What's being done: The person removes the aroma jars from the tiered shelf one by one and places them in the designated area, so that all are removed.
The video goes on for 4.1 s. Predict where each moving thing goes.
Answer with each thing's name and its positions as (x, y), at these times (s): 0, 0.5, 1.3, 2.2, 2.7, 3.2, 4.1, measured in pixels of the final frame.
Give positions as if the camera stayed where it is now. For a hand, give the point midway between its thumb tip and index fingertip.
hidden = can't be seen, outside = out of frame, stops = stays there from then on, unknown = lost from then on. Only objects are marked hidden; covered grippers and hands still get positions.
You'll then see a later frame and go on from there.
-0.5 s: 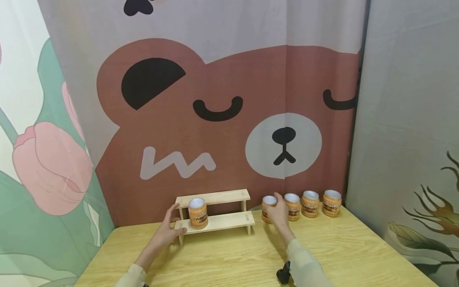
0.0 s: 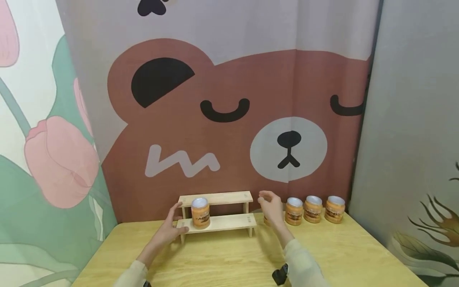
orange aroma jar with white top: (200, 213) (200, 213) (200, 214) (200, 213) (204, 214) (221, 213) (252, 216)
right hand: (261, 195) (232, 199) (202, 217) (200, 214) (204, 214) (222, 213) (254, 217)

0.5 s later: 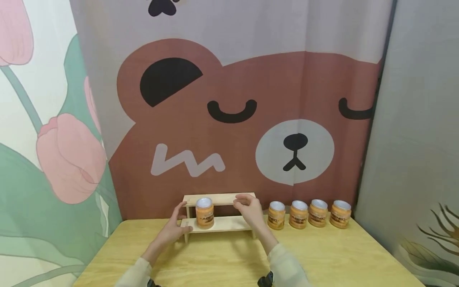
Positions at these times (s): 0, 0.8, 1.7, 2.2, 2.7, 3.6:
orange aroma jar with white top: (204, 213) (204, 214) (204, 213) (208, 214) (225, 214) (257, 218)
right hand: (237, 200) (206, 217) (205, 214) (209, 214) (226, 213) (258, 218)

